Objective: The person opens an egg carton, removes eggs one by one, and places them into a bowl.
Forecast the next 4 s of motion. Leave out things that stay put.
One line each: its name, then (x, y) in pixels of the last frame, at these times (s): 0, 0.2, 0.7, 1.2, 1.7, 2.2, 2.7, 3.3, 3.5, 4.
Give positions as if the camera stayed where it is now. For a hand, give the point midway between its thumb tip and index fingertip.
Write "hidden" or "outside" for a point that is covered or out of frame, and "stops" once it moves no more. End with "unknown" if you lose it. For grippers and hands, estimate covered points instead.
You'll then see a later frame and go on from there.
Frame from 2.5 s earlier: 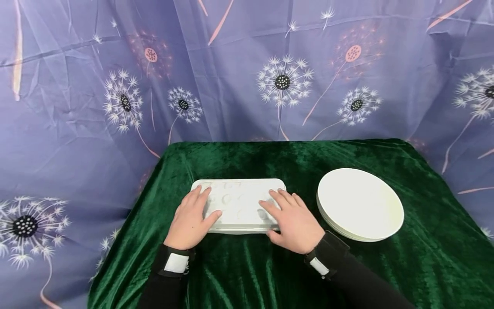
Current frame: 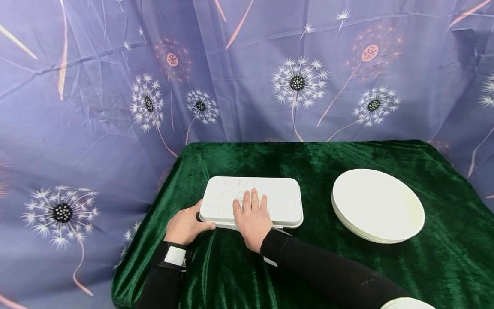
white plastic egg carton: (251, 203) (250, 203) (250, 204) (249, 202) (248, 201) (251, 190) (252, 181) stops
left hand: (213, 212) (213, 212) (214, 210) (212, 210) (211, 208) (212, 208) (211, 208) (211, 208) (211, 208) (212, 201)
right hand: (240, 216) (239, 219) (247, 220) (264, 218) (284, 194) (294, 152) (289, 155) (281, 179) (281, 180) (282, 185)

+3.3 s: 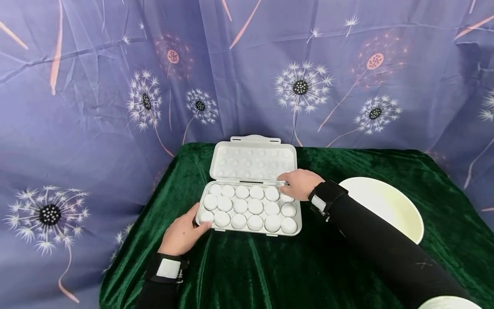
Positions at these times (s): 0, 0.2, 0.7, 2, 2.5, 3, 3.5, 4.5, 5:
white egg: (211, 202) (211, 202) (211, 202) (212, 199) (220, 193) (257, 207) (281, 216) (343, 196) (360, 201)
left hand: (209, 212) (209, 212) (210, 205) (216, 197) (226, 191) (263, 207) (287, 216) (226, 187) (219, 189)
right hand: (282, 184) (282, 185) (283, 190) (289, 202) (286, 202) (275, 209) (280, 216) (340, 197) (356, 204)

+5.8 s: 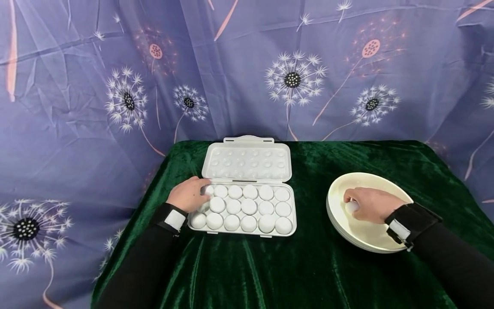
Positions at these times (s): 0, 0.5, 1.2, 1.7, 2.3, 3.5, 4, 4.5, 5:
white egg: (352, 206) (354, 206) (359, 213) (359, 213) (359, 213) (359, 213) (359, 213) (359, 213) hidden
white egg: (208, 190) (208, 190) (207, 183) (234, 188) (278, 204) (354, 187) (347, 195) (345, 199) hidden
left hand: (212, 190) (211, 191) (211, 182) (239, 188) (281, 202) (301, 203) (291, 203) (276, 199) (239, 188)
right hand: (352, 209) (351, 209) (343, 192) (313, 197) (286, 207) (350, 189) (351, 196) (339, 189) (297, 193)

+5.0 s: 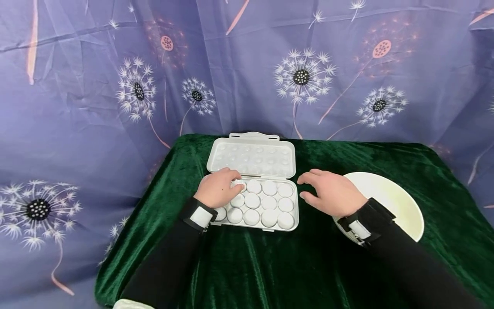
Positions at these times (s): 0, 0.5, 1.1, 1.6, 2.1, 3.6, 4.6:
white egg: (227, 184) (227, 184) (226, 184) (225, 165) (256, 182) (352, 204) (357, 216)
left hand: (245, 183) (232, 180) (231, 182) (230, 163) (258, 181) (235, 186) (226, 193)
right hand: (303, 189) (289, 194) (291, 197) (289, 193) (281, 188) (351, 206) (353, 216)

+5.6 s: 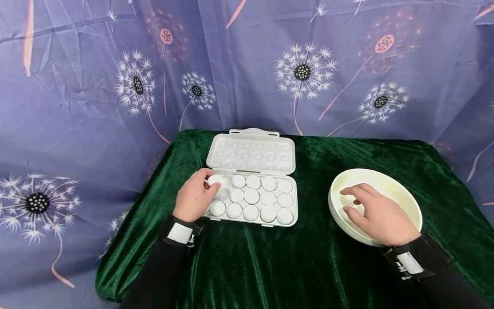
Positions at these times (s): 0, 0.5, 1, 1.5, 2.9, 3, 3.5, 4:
white egg: (215, 181) (249, 196) (282, 211) (294, 219) (364, 201) (363, 202) (361, 204) (359, 204)
left hand: (219, 179) (253, 194) (286, 207) (299, 216) (244, 171) (243, 172) (247, 178) (248, 179)
right hand: (345, 202) (317, 206) (295, 215) (292, 219) (360, 202) (360, 204) (362, 208) (356, 203)

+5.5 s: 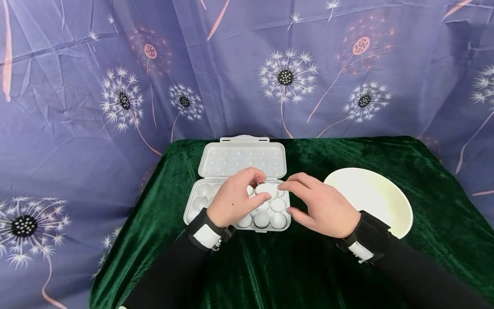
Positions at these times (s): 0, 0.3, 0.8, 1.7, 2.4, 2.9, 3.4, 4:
white egg: (266, 191) (275, 195) (284, 202) (338, 179) (359, 186) (356, 190) (358, 191) hidden
white egg: (245, 188) (245, 188) (245, 188) (245, 188) (245, 188) (247, 187) (246, 187) (252, 176)
left hand: (269, 188) (279, 192) (287, 197) (252, 173) (250, 181) (250, 186) (250, 185) (257, 176)
right hand: (288, 198) (280, 200) (281, 203) (337, 179) (359, 184) (357, 191) (356, 187) (329, 176)

